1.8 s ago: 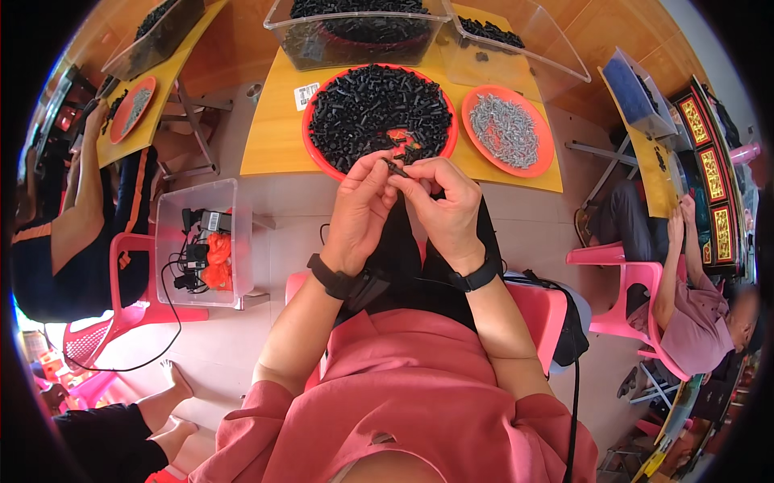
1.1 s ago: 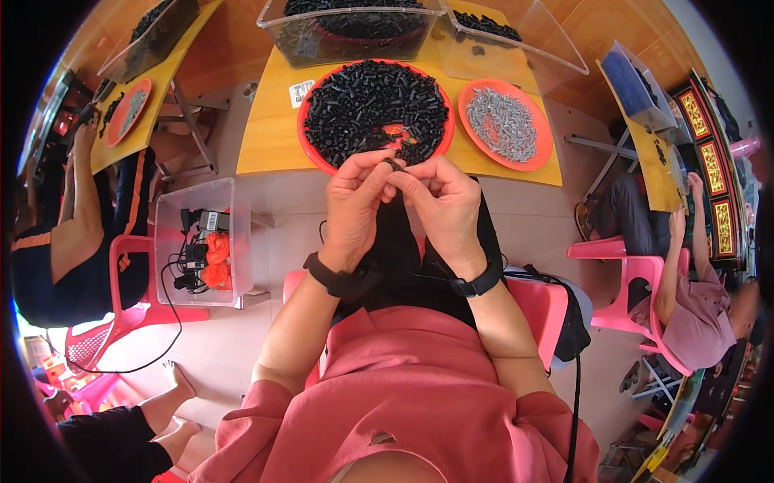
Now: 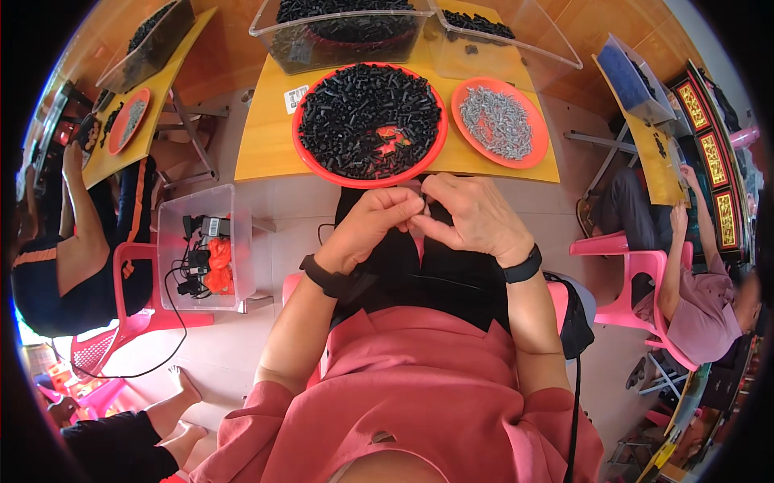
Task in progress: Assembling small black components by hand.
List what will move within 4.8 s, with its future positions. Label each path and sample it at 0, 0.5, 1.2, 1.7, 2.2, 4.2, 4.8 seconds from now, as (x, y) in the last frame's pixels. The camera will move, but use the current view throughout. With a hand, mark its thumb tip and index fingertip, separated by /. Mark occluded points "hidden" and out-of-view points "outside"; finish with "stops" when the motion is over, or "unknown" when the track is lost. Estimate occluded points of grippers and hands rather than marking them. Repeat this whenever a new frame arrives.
small black plastic component: hidden hidden hidden hidden hidden (328, 156) (328, 182)
left hand: (418, 200)/(424, 215) (412, 191)/(423, 218) (392, 170)/(419, 206) (401, 176)/(417, 203) (403, 179)/(417, 200) (315, 157)/(319, 152) (314, 183)/(320, 171)
right hand: (420, 221)/(435, 199) (419, 224)/(446, 216) (476, 62)/(473, 65) (429, 149)/(436, 146) (421, 124)/(428, 126) (361, 158)/(361, 158) (364, 157)/(369, 155)

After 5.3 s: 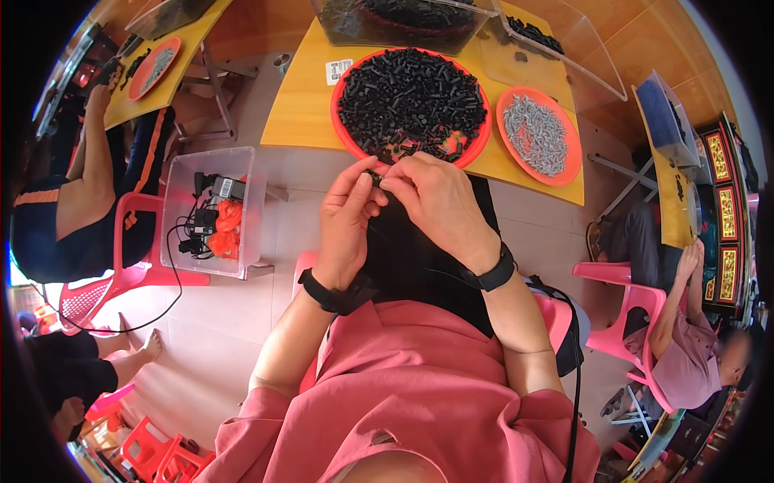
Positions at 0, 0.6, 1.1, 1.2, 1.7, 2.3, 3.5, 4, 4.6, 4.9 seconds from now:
small black plastic component: (374, 178) (378, 188) (379, 185) (380, 184) (379, 181) (378, 185) (388, 198) (389, 196) (394, 200) (408, 208)
left hand: (364, 177)/(373, 159) (364, 186)/(381, 173) unknown
right hand: (392, 181)/(399, 178) (443, 153)/(451, 153) (449, 147)/(446, 141) (445, 149)/(442, 143) (434, 151)/(436, 144) (391, 195)/(393, 186) (394, 209)/(412, 167) (396, 209)/(416, 166) (400, 215)/(400, 186) (405, 221)/(423, 203)

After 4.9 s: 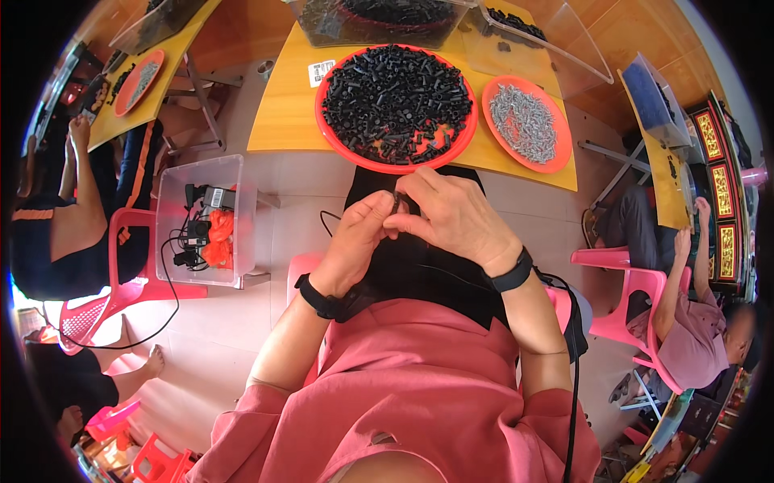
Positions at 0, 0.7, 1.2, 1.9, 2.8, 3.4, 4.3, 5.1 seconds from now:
small black plastic component: hidden hidden hidden hidden (366, 156) (365, 175) (366, 178) (383, 189)
left hand: (384, 192)/(402, 209) (369, 183)/(408, 207) (357, 179)/(397, 200) (355, 178)/(381, 190) (356, 176)/(366, 163) (351, 177)/(360, 160) (351, 179)/(360, 161) (369, 186)/(382, 173)
right hand: (396, 217)/(413, 197) (396, 212)/(419, 204) (481, 36)/(496, 26) (385, 124)/(381, 122) (380, 161)/(380, 147) (397, 132)/(401, 131) (386, 181)/(391, 176) (447, 142)/(450, 141)

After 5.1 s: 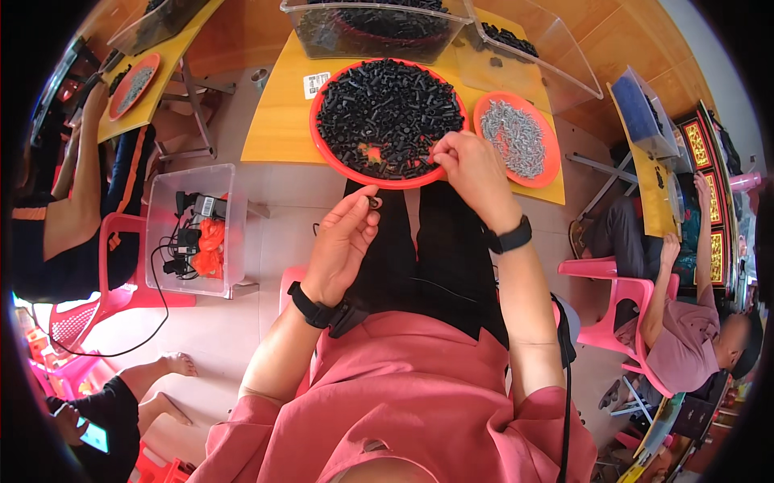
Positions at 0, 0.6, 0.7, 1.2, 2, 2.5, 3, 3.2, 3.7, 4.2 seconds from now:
small black plastic component: (375, 203) (377, 210) (378, 211) (381, 216) (373, 203) (375, 208) (379, 213) (379, 212) (384, 217) (377, 210)
left hand: (361, 200)/(374, 187) (363, 202)/(378, 194) (366, 202)/(382, 195) (367, 203)/(380, 205) (359, 204)/(362, 193) (360, 206)/(364, 196) (364, 212)/(366, 202) (367, 213)/(369, 203) (372, 216)/(377, 206) (364, 207)/(370, 194)
right hand: (437, 157)/(441, 156) (413, 165)/(414, 158) (396, 188)/(397, 181) (391, 206)/(387, 193) (384, 216)/(390, 207) (383, 219)/(385, 207) (385, 223)/(389, 214) (388, 225)/(393, 214) (391, 228)/(399, 220) (385, 223)/(392, 216)

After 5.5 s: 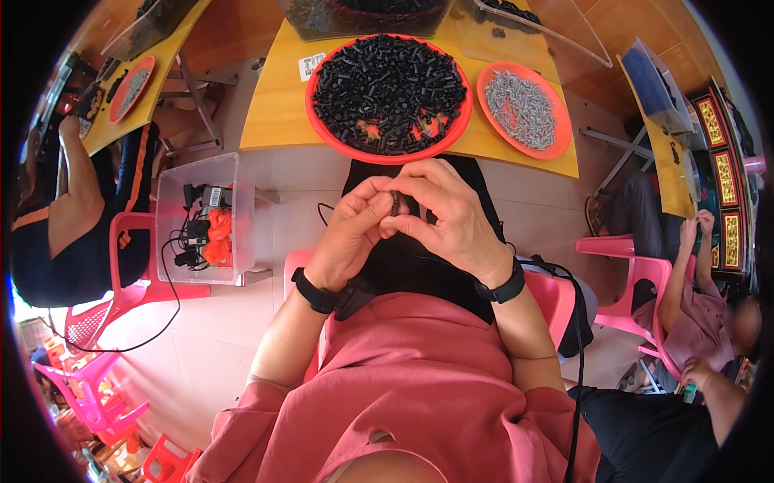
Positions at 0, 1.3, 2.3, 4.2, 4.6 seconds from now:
small black plastic component: (394, 202) (388, 217) hidden hidden hidden
left hand: (383, 192)/(398, 188) (380, 204)/(396, 212) (380, 184)/(406, 208) (362, 177)/(373, 166) (362, 177)/(373, 166)
right hand: (393, 223)/(395, 186) (392, 234)/(415, 219) (463, 67)/(466, 64) (408, 121)/(411, 121) (394, 120)/(395, 119)

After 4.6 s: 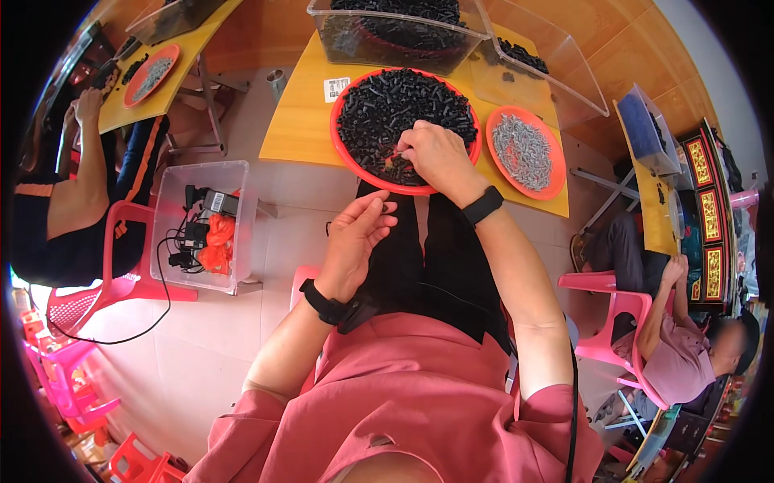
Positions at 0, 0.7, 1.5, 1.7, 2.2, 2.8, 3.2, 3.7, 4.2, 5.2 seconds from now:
small black plastic component: (385, 208) (415, 153) (405, 155) (406, 156) (405, 156) (407, 155) (407, 157) (410, 158) (386, 146) (392, 147)
left hand: (376, 202)/(386, 193) (409, 163)/(414, 156) (399, 158)/(401, 155) (399, 158)/(400, 155) (395, 156)/(398, 152) (399, 159)/(400, 153) (399, 158)/(401, 153) (402, 161)/(405, 160) (392, 153)/(392, 140) (404, 161)/(402, 139)
right hand: (408, 151)/(409, 150) (429, 157)/(430, 142) (414, 155)/(419, 165) (412, 157)/(417, 165) (415, 157)/(420, 157) (414, 158)/(413, 161) (413, 158)/(412, 161) (418, 157)/(415, 165) (433, 155)/(432, 150) (430, 171)/(430, 163)

